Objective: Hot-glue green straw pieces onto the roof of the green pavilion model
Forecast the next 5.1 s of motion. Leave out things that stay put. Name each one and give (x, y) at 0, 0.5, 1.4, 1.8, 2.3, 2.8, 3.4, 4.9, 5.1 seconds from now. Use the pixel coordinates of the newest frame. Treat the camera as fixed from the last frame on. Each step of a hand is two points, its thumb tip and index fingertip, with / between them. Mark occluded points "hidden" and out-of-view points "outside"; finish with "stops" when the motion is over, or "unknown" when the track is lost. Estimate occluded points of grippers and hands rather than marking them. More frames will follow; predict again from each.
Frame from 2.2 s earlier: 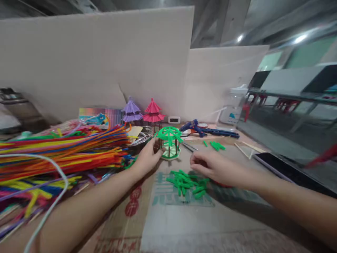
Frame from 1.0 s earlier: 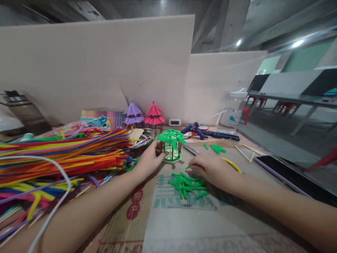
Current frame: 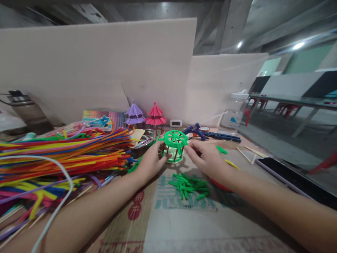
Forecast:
right hand: (186, 147)/(191, 155) (188, 152)/(192, 159) (186, 154)/(191, 161) (185, 151)/(193, 159) (186, 157)/(181, 144) (186, 156)/(183, 146) (184, 157)/(183, 146) (193, 145)/(201, 152) (191, 147)/(198, 153)

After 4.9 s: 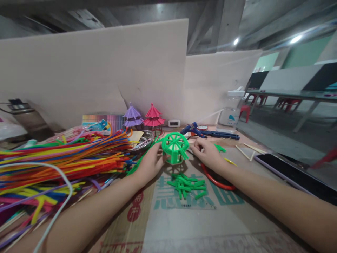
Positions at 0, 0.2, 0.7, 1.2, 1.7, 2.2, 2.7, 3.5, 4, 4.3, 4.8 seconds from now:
left hand: (168, 155)/(169, 146) (168, 154)/(166, 151) (169, 155)/(167, 152) (169, 156)/(168, 153) (169, 156)/(168, 152) (168, 156)/(169, 151) (168, 157)/(171, 146) (169, 157)/(172, 145) (169, 157)/(170, 153) (169, 157)/(167, 156) (169, 159)/(169, 151)
right hand: (190, 146)/(199, 152) (190, 148)/(197, 153) (193, 154)/(182, 142) (190, 156)/(176, 146) (191, 155)/(180, 142) (189, 155)/(180, 142) (188, 156)/(186, 148) (188, 157)/(180, 146) (187, 156)/(180, 144) (195, 147)/(192, 144) (192, 148)/(189, 149)

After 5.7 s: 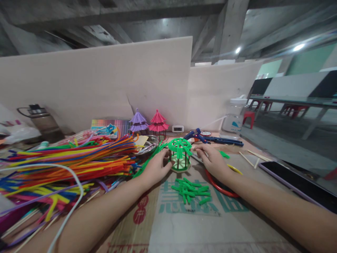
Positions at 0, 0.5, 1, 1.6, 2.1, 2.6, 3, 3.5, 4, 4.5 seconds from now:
green pavilion model: (180, 155) (180, 154) (180, 153) (180, 154) (180, 155) (180, 155) (180, 155) (176, 150) (174, 148) (173, 148)
blue hot glue gun: (195, 134) (195, 134) (195, 134) (195, 134) (195, 134) (195, 134) (194, 134) (205, 135) (211, 153) (206, 157)
left hand: (173, 162)/(174, 157) (172, 160)/(173, 153) (171, 161)/(174, 151) (172, 161)/(173, 156) (172, 162)/(173, 156) (173, 163)/(174, 158) (172, 163)/(174, 158) (170, 159)/(170, 149) (166, 156)/(166, 147) (166, 156)/(166, 148)
right hand: (197, 150)/(194, 152) (192, 163)/(187, 148) (193, 162)/(184, 152) (196, 154)/(195, 150) (199, 143)/(203, 150) (199, 144)/(200, 138) (194, 141)/(198, 143) (201, 140)/(199, 141) (204, 158)/(202, 157) (201, 161)/(204, 162)

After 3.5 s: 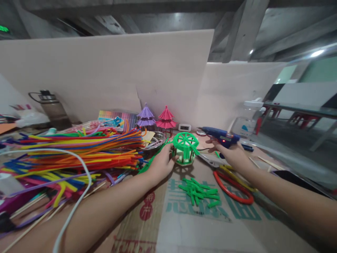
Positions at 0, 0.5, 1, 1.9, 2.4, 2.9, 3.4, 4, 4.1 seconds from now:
blue hot glue gun: (219, 136) (225, 155) (221, 158) (218, 159) stops
right hand: (212, 141)/(209, 141) (215, 159)/(212, 158) (213, 162)/(216, 163) (209, 163)/(213, 160) (209, 163)/(212, 160) stops

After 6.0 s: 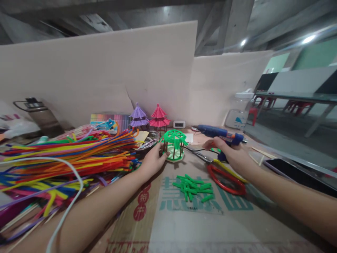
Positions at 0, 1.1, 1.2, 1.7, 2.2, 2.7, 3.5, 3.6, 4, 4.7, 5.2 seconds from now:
blue hot glue gun: (218, 134) (200, 130) stops
short green straw piece: hidden hidden hidden (197, 182) (194, 147) (191, 144) (188, 146) (188, 146) (187, 147) hidden hidden
right hand: (214, 138)/(209, 147) (208, 145)/(208, 148) (207, 150)/(206, 153) (203, 181)/(201, 184) (200, 156)/(195, 153) (194, 146)/(196, 151) (192, 150)/(195, 156) (192, 151)/(195, 156) (188, 152)/(195, 155) (189, 154)/(188, 152) (190, 154)/(190, 155)

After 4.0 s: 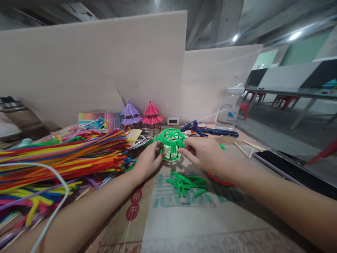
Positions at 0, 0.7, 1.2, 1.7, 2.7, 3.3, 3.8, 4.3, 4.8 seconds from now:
blue hot glue gun: (192, 126) (192, 126) (192, 126) (192, 126) (192, 127) (204, 122) (208, 153) (205, 156) (203, 157)
left hand: (165, 153)/(164, 149) (166, 153)/(166, 148) (166, 153)/(166, 149) (166, 153)/(167, 146) (165, 152)/(164, 149) (163, 151)/(162, 148) (163, 151)/(162, 146) (162, 151)/(162, 142) (162, 151)/(162, 142)
right hand: (181, 149)/(188, 151) (181, 151)/(180, 149) (182, 150)/(183, 152) (182, 153)/(180, 144) (196, 133)/(197, 128) (197, 130)/(195, 133) (198, 159)/(202, 160) (194, 160)/(203, 160) (194, 163)/(198, 156)

